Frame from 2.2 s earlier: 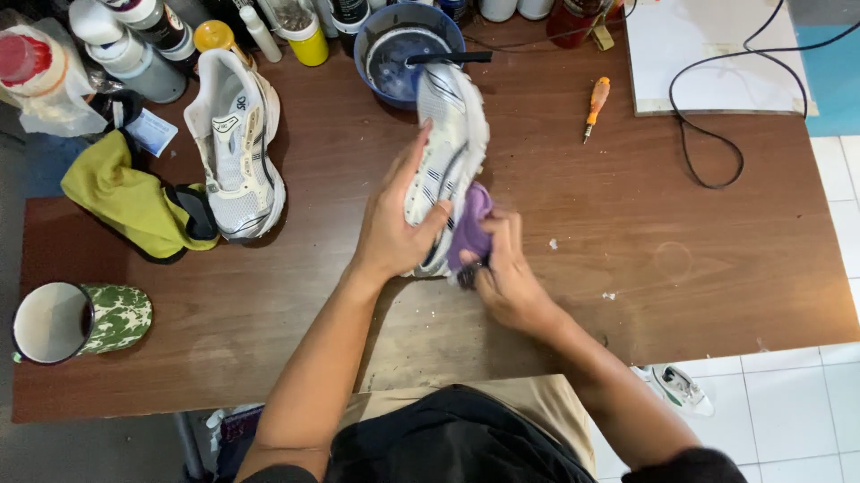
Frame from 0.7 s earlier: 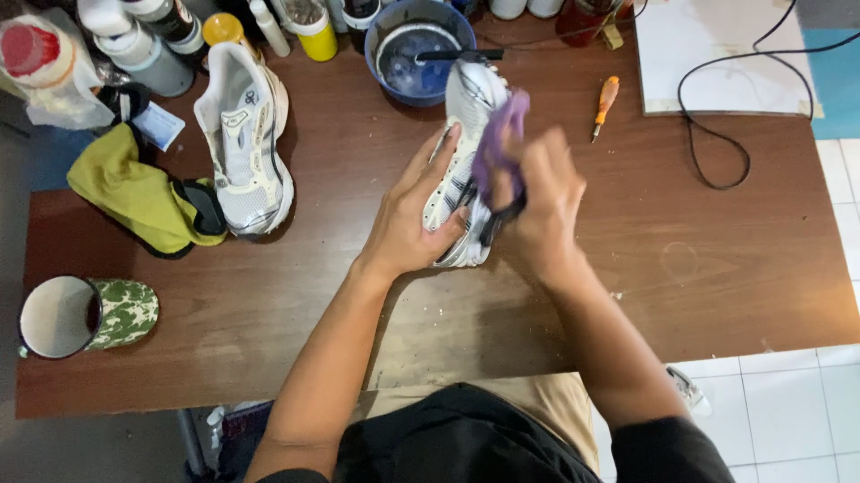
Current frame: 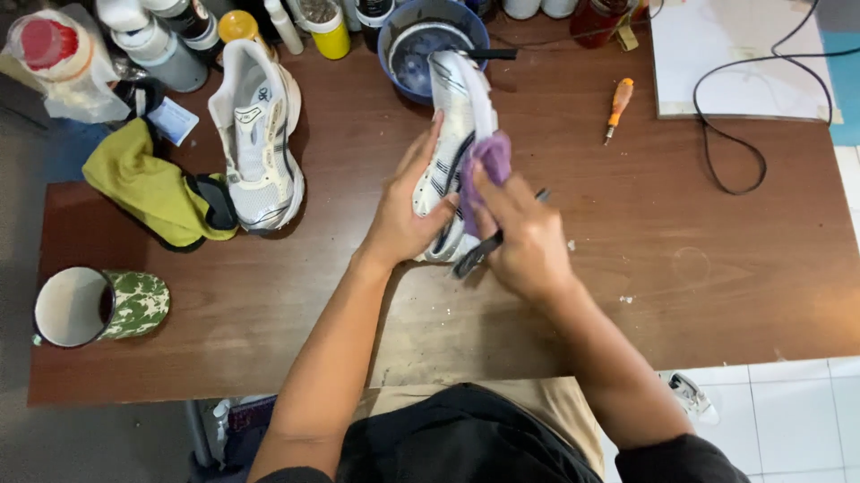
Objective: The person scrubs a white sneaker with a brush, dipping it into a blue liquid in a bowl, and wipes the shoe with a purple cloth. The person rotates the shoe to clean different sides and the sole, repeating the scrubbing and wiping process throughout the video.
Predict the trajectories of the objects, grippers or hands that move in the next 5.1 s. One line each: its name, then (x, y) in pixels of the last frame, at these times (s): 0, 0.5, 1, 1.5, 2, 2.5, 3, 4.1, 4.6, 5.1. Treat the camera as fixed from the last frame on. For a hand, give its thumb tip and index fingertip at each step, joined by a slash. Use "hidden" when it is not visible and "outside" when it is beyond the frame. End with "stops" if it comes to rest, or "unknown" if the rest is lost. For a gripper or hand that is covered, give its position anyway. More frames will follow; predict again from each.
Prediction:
white sneaker with dark stripes: (457, 154) (481, 162) (462, 157) (458, 199) (449, 274) (482, 168) (415, 218) (420, 242) (425, 248) (424, 250)
purple cloth: (485, 174) (566, 165) (490, 204) (606, 227) (604, 244) stops
black scrubbing brush: (494, 239) (621, 248) (505, 269) (642, 257) (563, 259) (568, 271) hidden (481, 67) (502, 123) (495, 148)
left hand: (462, 196)/(446, 119) (478, 209)/(465, 135) (461, 196)/(445, 122) (450, 210)/(464, 144) (436, 266)/(487, 231) (313, 191)/(427, 121) (370, 152)/(428, 172) (421, 152)/(439, 191) (430, 161)/(460, 168) (430, 163)/(461, 165)
right hand: (478, 202)/(470, 173) (593, 166)/(581, 136) (491, 235)/(486, 206) (603, 241)/(622, 235) (523, 286)/(510, 193) (526, 245)/(574, 218) (531, 161)/(542, 140) (455, 62)/(476, 80) (458, 129)/(497, 142) (449, 159)/(491, 171)

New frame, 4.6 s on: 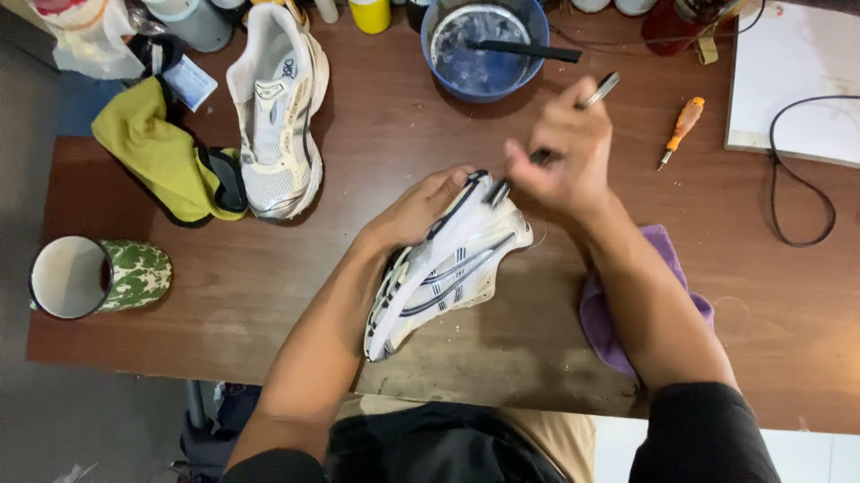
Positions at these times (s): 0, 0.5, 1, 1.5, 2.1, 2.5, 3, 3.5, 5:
white sneaker with dark stripes: (443, 263) (442, 265) (442, 271) stops
black scrubbing brush: (551, 142) (538, 169) (542, 164) (543, 148) (521, 165) (526, 155) (521, 170) (528, 181) (525, 163)
left hand: (463, 171)/(493, 178) (462, 172)/(495, 175) (467, 181)/(484, 210) (473, 192)/(500, 214) (477, 189)/(512, 195) (476, 193)/(508, 194) (480, 188)/(514, 191) (473, 181)/(506, 181) (465, 184)/(494, 204)
right hand: (501, 143)/(541, 162) (485, 175)/(529, 192) (502, 163)/(525, 185) (509, 146)/(530, 168) (480, 165)/(516, 178) (494, 149)/(523, 164) (482, 175)/(515, 190) (478, 181)/(514, 202) (489, 159)/(512, 182)

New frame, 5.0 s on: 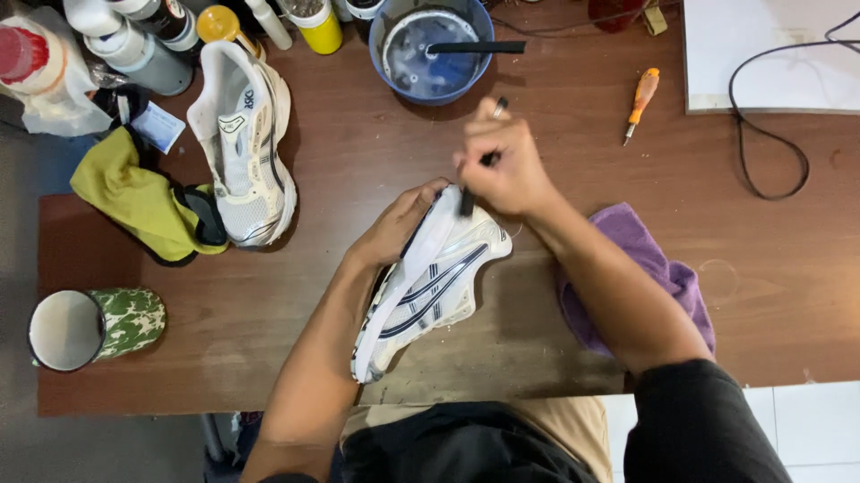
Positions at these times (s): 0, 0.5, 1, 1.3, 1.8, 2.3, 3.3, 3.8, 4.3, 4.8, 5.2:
white sneaker with dark stripes: (426, 279) (425, 279) (425, 277) (428, 278) (424, 279) (431, 281) (442, 273) (443, 275) (447, 279) (442, 281) (436, 278)
black scrubbing brush: (485, 158) (493, 161) (510, 145) (508, 140) (490, 141) (492, 143) (510, 142) (507, 143) (496, 145) (492, 159) (506, 140)
left hand: (430, 187)/(464, 203) (429, 186)/(459, 198) (425, 184)/(454, 203) (429, 180)/(463, 197) (425, 182)/(459, 202) (430, 189)/(462, 200) (430, 186)/(463, 173) (435, 185)/(467, 190) (443, 188)/(468, 202) (433, 187)/(466, 199) (429, 186)/(465, 187)
right hand: (449, 160)/(477, 179) (462, 162)/(485, 185) (473, 146)/(503, 172) (465, 140)/(503, 159) (457, 139)/(487, 161) (459, 141)/(483, 168) (469, 142)/(499, 171) (479, 137)/(501, 165) (468, 143)/(495, 170) (464, 157)/(490, 182) (475, 133)/(503, 159)

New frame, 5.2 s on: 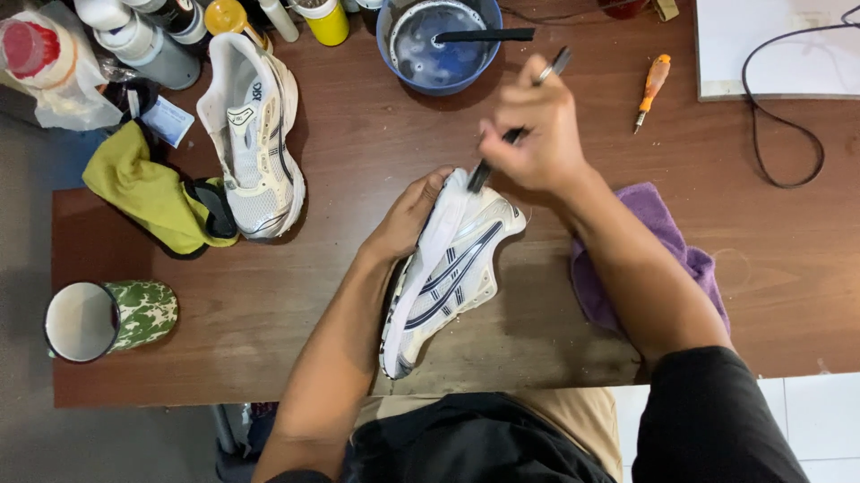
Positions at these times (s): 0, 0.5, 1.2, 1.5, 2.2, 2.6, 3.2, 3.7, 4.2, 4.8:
white sneaker with dark stripes: (445, 268) (440, 270) (444, 264) (436, 252) (443, 222) (473, 209) (480, 207) (474, 214) (464, 206) (484, 205)
purple cloth: (645, 259) (645, 259) (645, 259) (645, 259) (616, 279) (519, 253) (531, 264) (516, 258) (587, 303) (511, 289)
black scrubbing brush: (516, 127) (491, 174) (580, 90) (718, 86) (663, 302) (529, 331) (547, 364) (550, 354) (634, 366) (534, 372)
left hand: (438, 175)/(473, 177) (432, 175)/(471, 175) (429, 171)/(459, 167) (415, 169)/(460, 156) (406, 224)/(406, 127) (469, 256)/(409, 150) (500, 266)/(447, 177) (502, 269)/(456, 183) (467, 269)/(375, 200) (451, 239)/(410, 219)
right hand: (484, 121)/(512, 147) (443, 177)/(484, 197) (543, 66)/(579, 108) (633, 132)/(713, 85) (640, 275)/(649, 274) (525, 276)/(534, 203) (509, 343)/(497, 293) (503, 341)/(487, 304) (642, 300)/(666, 275) (504, 345)/(484, 320)

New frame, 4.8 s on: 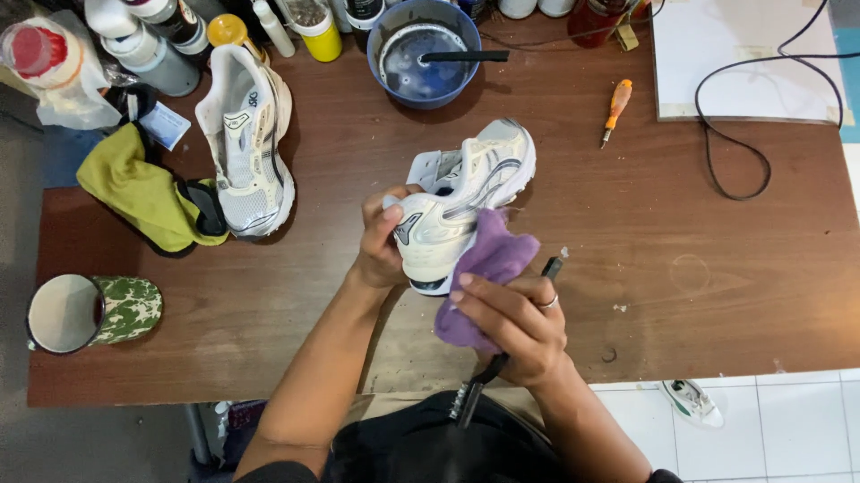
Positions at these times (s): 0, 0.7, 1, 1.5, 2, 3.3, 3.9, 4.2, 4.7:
white sneaker with dark stripes: (461, 201) (441, 191) (432, 189) (426, 180) (408, 173) (416, 182) (411, 212) (353, 155) (365, 138)
purple cloth: (484, 275) (477, 264) (451, 255) (445, 248) (478, 242) (591, 228) stops
black scrubbing brush: (504, 352) (491, 331) (479, 322) (474, 314) (514, 293) (506, 256) (532, 251) (511, 175) (478, 56)
left hand: (430, 234)/(392, 211) (459, 237)/(363, 152) (451, 230)/(357, 147) (450, 220)/(344, 144) (412, 206)/(327, 122) (357, 218)/(372, 145) (369, 243)/(390, 177) (362, 197)/(344, 160) (413, 198)/(380, 178)
right hand: (476, 326)/(459, 305) (466, 295)/(446, 276) (451, 274)/(443, 249) (456, 254)/(447, 245) (512, 232)/(509, 219) (467, 251)/(492, 208) (508, 224)/(512, 174) (515, 104)/(535, 82) (469, 65)/(464, 57)

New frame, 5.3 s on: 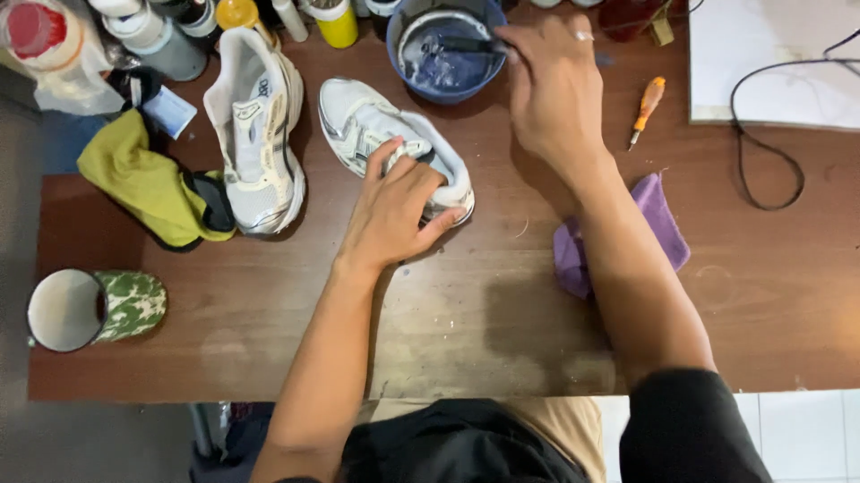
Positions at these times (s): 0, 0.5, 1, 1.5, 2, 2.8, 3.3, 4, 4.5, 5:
white sneaker with dark stripes: (398, 145) (406, 166) (408, 185) (419, 171) (442, 161) (441, 164) (455, 157) (464, 165) (462, 157) (425, 199)
black scrubbing brush: (511, 47) (537, 168) (533, 181) (536, 183) (556, 169) (578, 138) (590, 153) (591, 133) (591, 148) (547, 160)
left hand: (465, 202)/(436, 189) (440, 194)/(411, 182) (441, 198)/(422, 197) (453, 169)/(436, 176) (441, 122)/(438, 146) (444, 136)/(437, 159) (462, 116)/(456, 142) (439, 119)/(442, 149) (460, 124)/(443, 139) (481, 153)/(452, 143)
right hand: (525, 56)/(504, 33) (498, 158)/(529, 176) (487, 187)/(518, 204) (492, 178)/(530, 203) (520, 150)/(554, 180) (530, 133)/(561, 162) (539, 152)/(572, 180) (552, 119)/(577, 155) (543, 140)/(574, 173) (514, 141)/(542, 170)

